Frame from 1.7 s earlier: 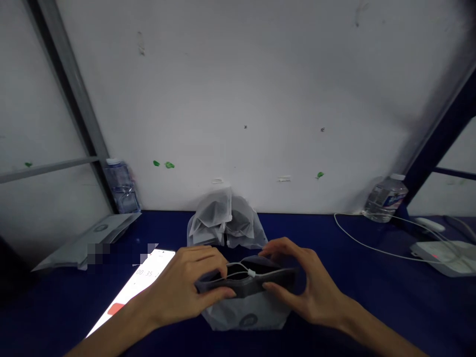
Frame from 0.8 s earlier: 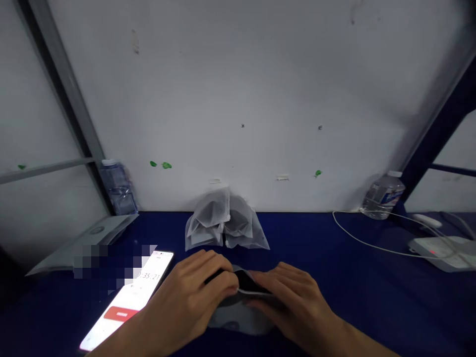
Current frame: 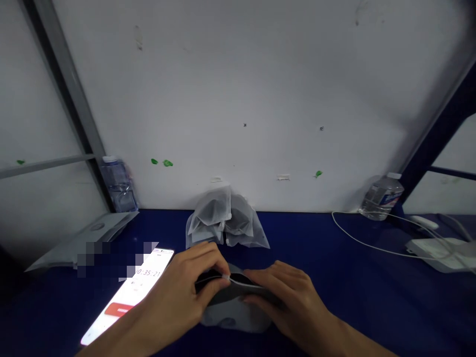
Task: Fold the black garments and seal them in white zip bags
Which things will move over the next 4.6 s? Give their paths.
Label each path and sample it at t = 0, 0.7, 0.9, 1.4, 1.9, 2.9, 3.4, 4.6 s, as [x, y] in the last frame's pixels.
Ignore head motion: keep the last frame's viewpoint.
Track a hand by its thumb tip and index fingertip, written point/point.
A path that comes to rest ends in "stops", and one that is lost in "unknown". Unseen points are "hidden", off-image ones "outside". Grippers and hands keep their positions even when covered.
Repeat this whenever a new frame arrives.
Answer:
frosted zip bag with black garment: [237, 303] [234, 303] [234, 305] [234, 301] [240, 287] [245, 282] [246, 285] [248, 285]
left hand: [225, 277]/[225, 284] [225, 270]/[237, 275] [226, 273]/[241, 277] [223, 264]/[227, 272] [218, 255]/[219, 259] [224, 275]/[217, 272] [224, 275]/[222, 262] [220, 267]/[222, 269]
right hand: [248, 299]/[244, 278] [251, 295]/[246, 278] [250, 296]/[244, 283] [250, 293]/[243, 279] [259, 273]/[256, 264] [265, 270]/[260, 258] [262, 279]/[260, 261] [263, 275]/[259, 258]

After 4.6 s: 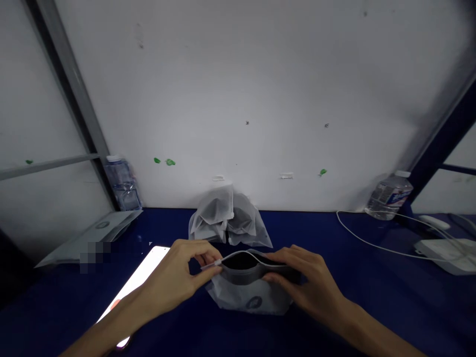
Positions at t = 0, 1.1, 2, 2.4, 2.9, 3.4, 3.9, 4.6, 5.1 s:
left hand: [222, 266]/[224, 268] [214, 265]/[220, 259] [216, 260]/[218, 264] [219, 261]/[216, 268] [219, 263]/[217, 265] [218, 259]/[217, 265] [214, 255]/[213, 262] [212, 251]/[213, 256] [209, 272]/[213, 275]
right hand: [266, 275]/[261, 257] [262, 281]/[259, 259] [264, 283]/[260, 258] [265, 283]/[260, 258] [264, 284]/[260, 259] [269, 270]/[262, 256] [272, 264]/[267, 255] [278, 268]/[265, 255] [280, 273]/[264, 265]

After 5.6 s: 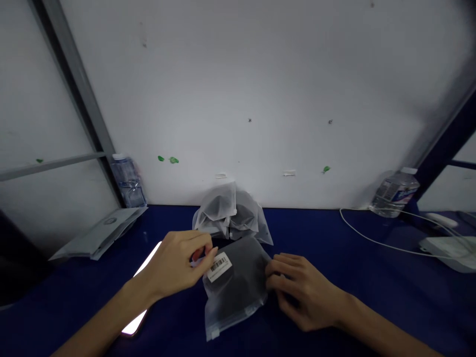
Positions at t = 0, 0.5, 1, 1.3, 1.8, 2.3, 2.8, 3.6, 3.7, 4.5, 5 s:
frosted zip bag with black garment: [237, 284] [260, 295] [265, 295] [285, 292] [298, 263] [290, 228] [282, 219] [287, 216] stops
frosted zip bag with black garment: [247, 212] [247, 212] [247, 212] [247, 212] [247, 212] [247, 212] [247, 212] [247, 212] [247, 212] [256, 205] [275, 207]
left hand: [214, 250]/[207, 259] [217, 268]/[228, 271] [218, 246]/[198, 266] [220, 247]/[190, 262] [221, 252]/[191, 269] [222, 253]/[194, 266] [227, 261]/[198, 280] [225, 255]/[195, 274] [226, 256]/[197, 276] [223, 255]/[200, 273] [220, 248]/[198, 267]
right hand: [279, 291]/[267, 292] [269, 291]/[267, 273] [280, 300]/[252, 268] [274, 294]/[271, 275] [284, 253]/[278, 257] [294, 248]/[280, 229] [286, 229]/[279, 218] [272, 231]/[294, 250] [266, 230]/[285, 250] [273, 199]/[272, 214] [304, 218]/[298, 226]

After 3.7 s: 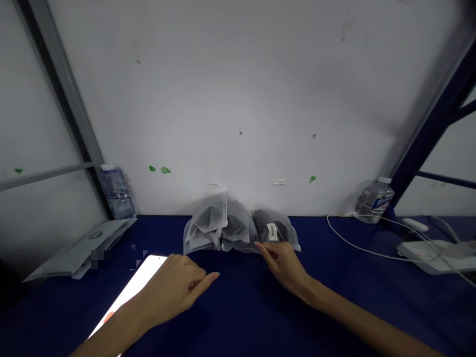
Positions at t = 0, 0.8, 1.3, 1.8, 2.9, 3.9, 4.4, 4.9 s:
frosted zip bag with black garment: [238, 221] [247, 218] [265, 219] [267, 222] [242, 279] [244, 283] [244, 285] [243, 289]
left hand: [216, 272]/[187, 294] [214, 271]/[190, 290] [211, 263]/[188, 284] [200, 245]/[178, 268] [212, 267]/[202, 269] [216, 270]/[216, 276] [215, 271]/[217, 271] [221, 278]/[220, 286]
right hand: [256, 243]/[274, 262] [263, 212]/[261, 227] [291, 231]/[286, 239] [297, 228]/[289, 237] [277, 255]/[272, 262] [261, 269]/[260, 258] [260, 273]/[254, 260] [259, 277]/[252, 271]

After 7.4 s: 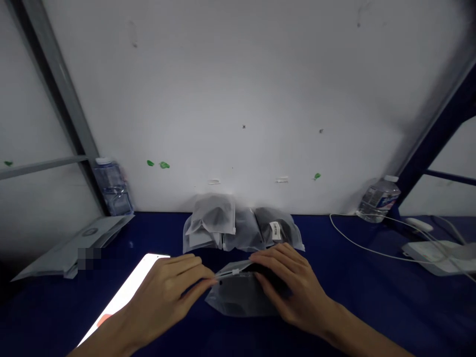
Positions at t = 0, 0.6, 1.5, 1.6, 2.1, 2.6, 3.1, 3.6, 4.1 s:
left hand: [213, 277]/[217, 281] [223, 287]/[225, 293] [207, 272]/[210, 278] [206, 271]/[209, 277] [202, 266]/[201, 273] [204, 277]/[202, 283] [205, 278]/[204, 283] [209, 287]/[219, 280] [207, 279]/[210, 286]
right hand: [261, 275]/[249, 261] [248, 285]/[245, 283] [271, 265]/[267, 271] [270, 265]/[268, 271] [271, 257]/[268, 261] [266, 289]/[267, 282] [266, 282]/[264, 269] [265, 279]/[260, 266] [269, 267]/[270, 273]

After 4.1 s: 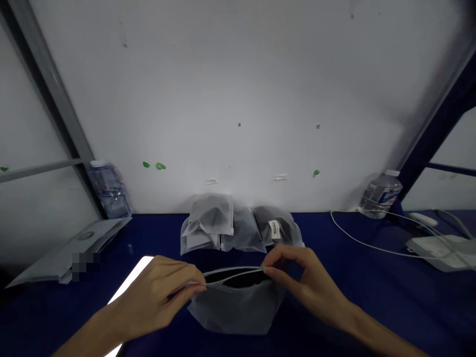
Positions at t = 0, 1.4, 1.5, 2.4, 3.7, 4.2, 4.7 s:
right hand: [266, 267]/[267, 274] [260, 300]/[256, 280] [259, 298]/[258, 282] [269, 273]/[267, 275] [281, 278]/[273, 282] [286, 280]/[282, 284] [275, 278]/[277, 275]

